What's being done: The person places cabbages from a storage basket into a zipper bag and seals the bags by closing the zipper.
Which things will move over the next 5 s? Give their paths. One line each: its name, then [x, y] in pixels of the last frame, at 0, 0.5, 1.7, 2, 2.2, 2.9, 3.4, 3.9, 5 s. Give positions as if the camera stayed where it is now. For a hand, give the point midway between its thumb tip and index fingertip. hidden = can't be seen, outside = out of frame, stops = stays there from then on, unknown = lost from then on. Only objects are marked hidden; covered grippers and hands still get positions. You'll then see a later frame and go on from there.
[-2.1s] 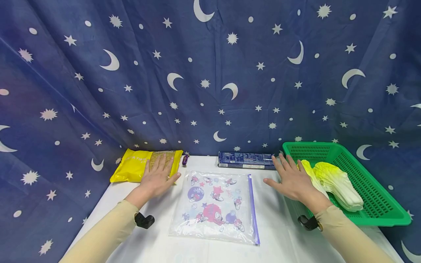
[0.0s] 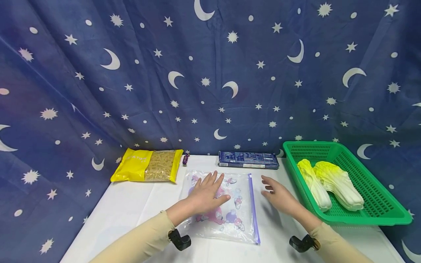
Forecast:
clear printed zipper bag with purple zip: [218, 207] [218, 207] [217, 205] [216, 204] [216, 205] [215, 204] [215, 202] [218, 199] [221, 196]
left hand: [225, 185] [237, 197] [248, 199] [241, 196] [241, 198] [238, 199] [238, 193] [234, 189] [225, 180]
right hand: [261, 184] [259, 192] [256, 195] [253, 195] [251, 195] [250, 193] [250, 189] [252, 189] [254, 183]

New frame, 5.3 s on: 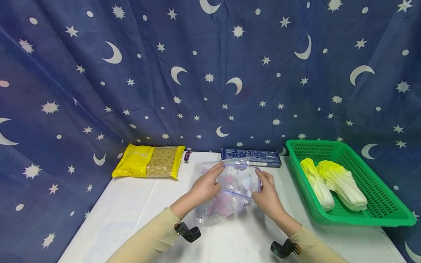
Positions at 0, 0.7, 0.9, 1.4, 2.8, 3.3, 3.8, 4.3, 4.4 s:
right hand: [256, 181] [254, 181] [251, 180] [253, 181] [261, 174] [296, 152] [329, 149] [347, 163] [348, 166]

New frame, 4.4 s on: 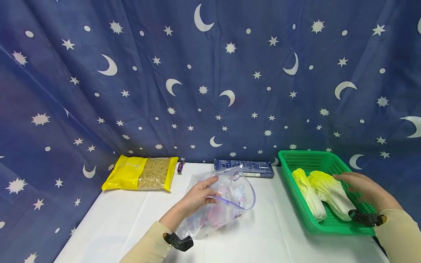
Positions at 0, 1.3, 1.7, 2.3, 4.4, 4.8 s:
larger napa cabbage: [332, 194] hidden hidden [330, 193] hidden [307, 156]

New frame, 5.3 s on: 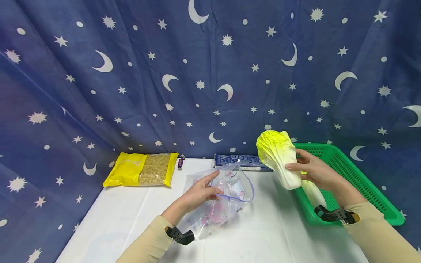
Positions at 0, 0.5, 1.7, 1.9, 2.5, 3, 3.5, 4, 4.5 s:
larger napa cabbage: [279, 159] [258, 167] [247, 187] [249, 186] [250, 189] [247, 191] stops
left hand: [219, 181] [219, 181] [224, 180] [223, 181] [223, 179] [224, 178] [226, 180] [231, 183] [230, 185]
right hand: [287, 157] [265, 164] [250, 183] [251, 184] [251, 189] [248, 193] [248, 189] [246, 183] [244, 182]

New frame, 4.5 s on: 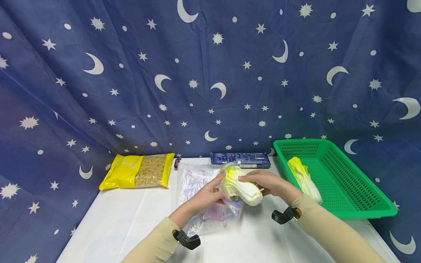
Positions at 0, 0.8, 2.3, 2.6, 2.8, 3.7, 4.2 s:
clear printed zipper bag with purple zip: [209, 198] [206, 195] [214, 187] [214, 188] [215, 189] [218, 189] [219, 191]
larger napa cabbage: [241, 186] [237, 185] [236, 185] [235, 184] stops
right hand: [240, 180] [240, 180] [237, 182] [239, 183] [238, 184] [239, 181] [248, 185]

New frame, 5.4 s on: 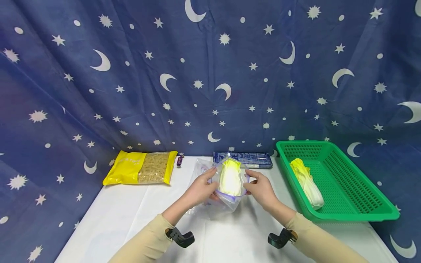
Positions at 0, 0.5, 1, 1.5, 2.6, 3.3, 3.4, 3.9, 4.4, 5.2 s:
clear printed zipper bag with purple zip: [218, 188] [220, 188] [221, 186] [221, 184] [218, 179] [217, 173] [217, 173] [218, 173] [216, 171] [210, 169]
larger napa cabbage: [230, 180] [228, 181] [228, 178] [225, 177] [218, 177] [217, 172] [218, 172] [218, 171] [214, 180] [202, 185]
left hand: [216, 176] [213, 177] [210, 172] [209, 168] [206, 158] [202, 152] [203, 151] [204, 146] [205, 143] [200, 140]
right hand: [245, 177] [244, 175] [244, 171] [244, 168] [240, 159] [238, 151] [238, 150] [237, 145] [238, 144] [233, 149]

